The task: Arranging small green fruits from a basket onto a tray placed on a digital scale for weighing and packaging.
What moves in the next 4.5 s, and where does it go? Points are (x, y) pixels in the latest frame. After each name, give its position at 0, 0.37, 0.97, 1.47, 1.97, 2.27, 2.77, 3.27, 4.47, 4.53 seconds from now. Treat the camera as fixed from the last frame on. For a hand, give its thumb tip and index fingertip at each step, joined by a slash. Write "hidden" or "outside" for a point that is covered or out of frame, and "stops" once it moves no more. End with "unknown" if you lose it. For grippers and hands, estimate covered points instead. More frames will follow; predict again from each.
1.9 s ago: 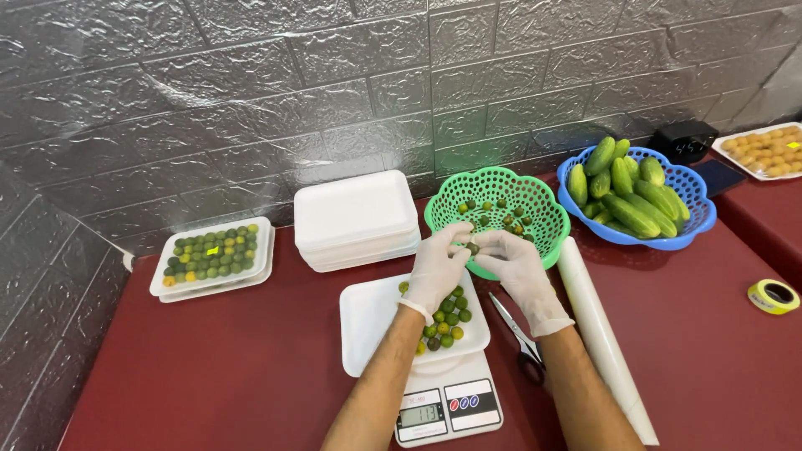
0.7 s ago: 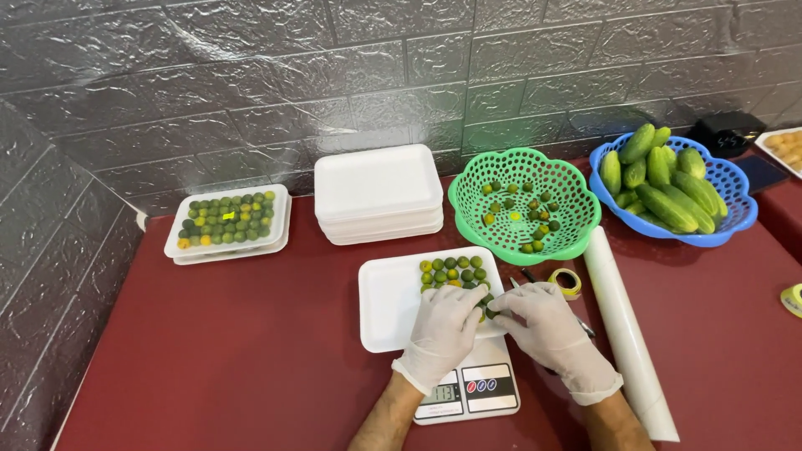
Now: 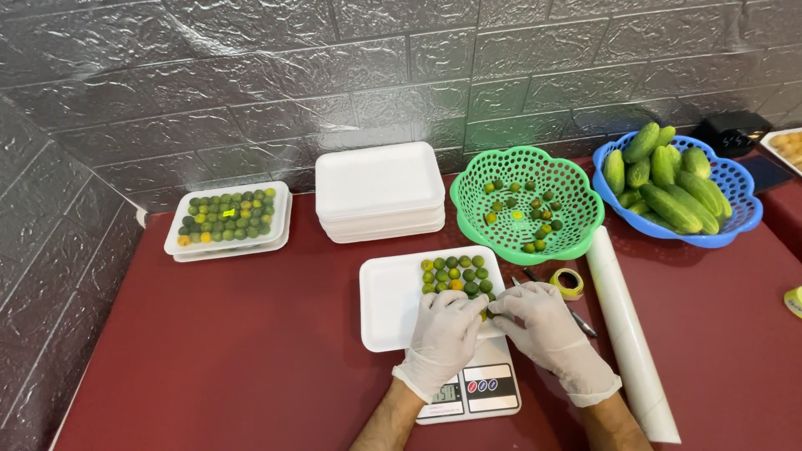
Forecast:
small yellow-green citrus fruit: (490, 218) (490, 218) (490, 218) (490, 218) (490, 218) (490, 218) (487, 210) (483, 202) (416, 260) (416, 260)
left hand: (476, 317)/(487, 299) (473, 311)/(484, 295) (426, 283)/(434, 272) (422, 281)/(428, 266) (433, 278)/(442, 263) (482, 238)/(490, 220) (487, 205)/(498, 177) (476, 206)/(484, 186) (412, 269)/(413, 241) (413, 270)/(414, 242)
right hand: (496, 322)/(493, 315) (509, 305)/(506, 304) (518, 291)/(516, 289) (541, 275)/(536, 269) (566, 209)/(564, 197) (540, 206)/(535, 194) (504, 205)/(497, 203) (489, 209)/(487, 191) (435, 256)/(427, 261) (433, 255)/(429, 261)

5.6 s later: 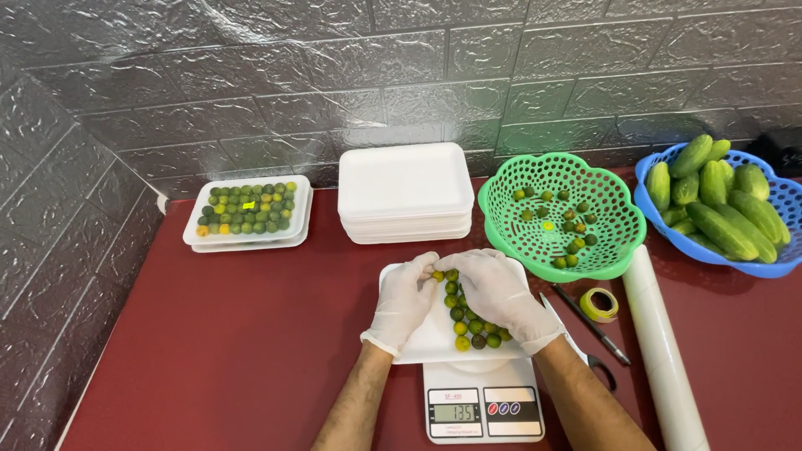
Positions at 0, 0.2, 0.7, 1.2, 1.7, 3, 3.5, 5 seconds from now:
left hand: (433, 283)/(437, 258) (433, 284)/(437, 259) (425, 283)/(429, 253) (428, 285)/(434, 259) (432, 284)/(437, 260) (556, 257)/(546, 257) (556, 254)/(549, 253) (556, 250)/(550, 247)
right hand: (461, 276)/(446, 268) (461, 277)/(447, 267) (523, 243)/(500, 228) (533, 235)/(516, 221) (539, 233)/(523, 220) (583, 261)/(563, 263) (583, 256)/(568, 257) (565, 246)/(563, 239)

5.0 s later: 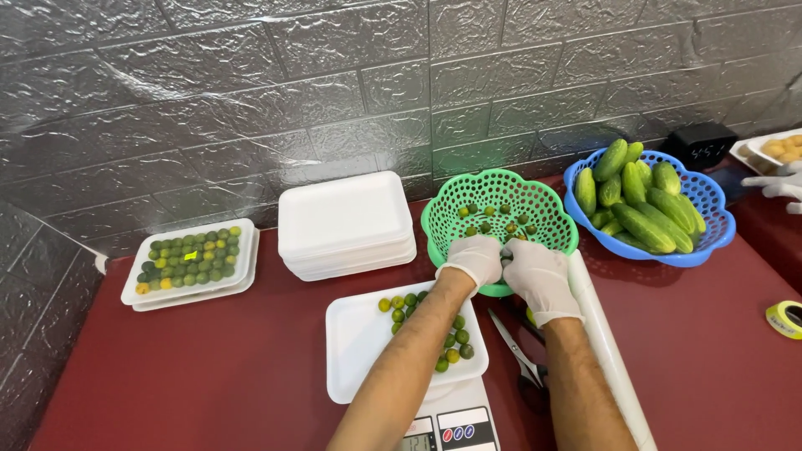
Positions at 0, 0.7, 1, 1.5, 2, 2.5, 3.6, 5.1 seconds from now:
small green citrus fruit: (505, 253) (486, 253) (450, 262) (393, 309) (385, 319) stops
left hand: (494, 265)/(491, 262) (480, 264)/(479, 263) (451, 273)/(454, 261) (396, 326)/(400, 304) (384, 334)/(383, 318) (384, 332)/(381, 322) (385, 318)/(381, 312) (501, 271)/(498, 266)
right hand: (505, 259)/(504, 252) (490, 259)/(492, 245) (453, 271)/(456, 260) (399, 317)/(386, 308) (393, 314)/(386, 316) (397, 316)/(387, 319) (461, 257)/(446, 248) (536, 264)/(522, 255)

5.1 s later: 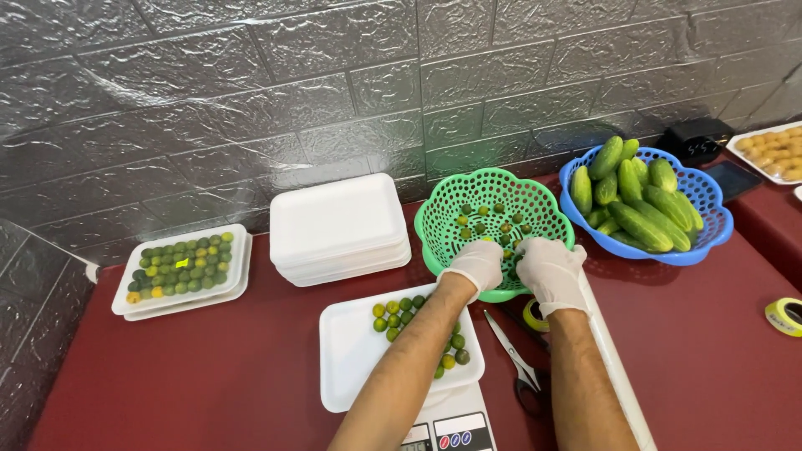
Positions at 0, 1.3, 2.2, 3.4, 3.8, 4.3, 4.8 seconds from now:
small dark green citrus fruit: hidden (437, 258) (371, 342) (378, 341) (378, 341) (377, 345) hidden
left hand: (496, 273)/(493, 268) (432, 262)/(432, 249) (373, 350)/(370, 337) (374, 350)/(377, 337) (375, 350)/(377, 335) (370, 347)/(370, 332) (413, 291)/(415, 282)
right hand: (531, 265)/(518, 257) (439, 273)/(434, 247) (381, 347)/(372, 338) (388, 325)/(382, 324) (392, 319)/(383, 317) (466, 259)/(456, 247) (522, 246)/(519, 234)

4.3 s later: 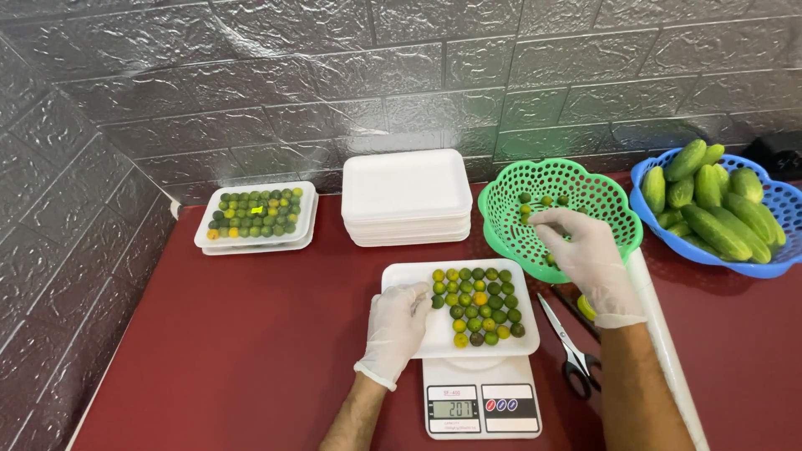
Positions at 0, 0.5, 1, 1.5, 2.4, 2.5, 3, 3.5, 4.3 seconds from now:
small green citrus fruit: (525, 209) (525, 209) (525, 209) (533, 214) (547, 224) (545, 224) (516, 229) (465, 258) (437, 314)
left hand: (431, 303)/(432, 290) (484, 253)/(486, 246) (536, 244)/(537, 244) (525, 220)/(525, 215) (538, 231)/(545, 224) (541, 231)/(545, 220) (512, 238)/(513, 222) (463, 269)/(464, 254) (433, 323)/(437, 314)
right hand: (539, 231)/(530, 219) (589, 231)/(586, 219) (564, 254)/(554, 246) (563, 246)/(554, 239) (559, 240)/(553, 228) (556, 239)/(551, 226) (526, 238)/(522, 221) (473, 266)/(467, 248) (450, 300)/(440, 302)

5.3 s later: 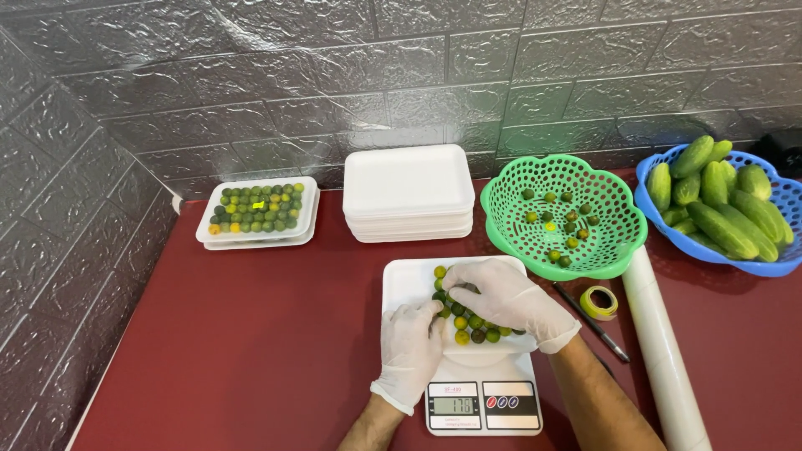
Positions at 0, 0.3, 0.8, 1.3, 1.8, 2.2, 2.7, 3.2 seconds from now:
left hand: (434, 321)/(443, 311) (436, 321)/(439, 310) (436, 319)/(434, 298) (438, 322)/(440, 309) (438, 321)/(441, 307) (438, 321)/(440, 307) (438, 321)/(439, 311) (431, 304)/(437, 297)
right hand: (453, 289)/(450, 292) (481, 272)/(476, 275) (517, 289)/(518, 295) (510, 289)/(511, 297) (512, 292)/(509, 300) (510, 289)/(516, 300) (510, 290)/(512, 302) (554, 242)/(549, 245)

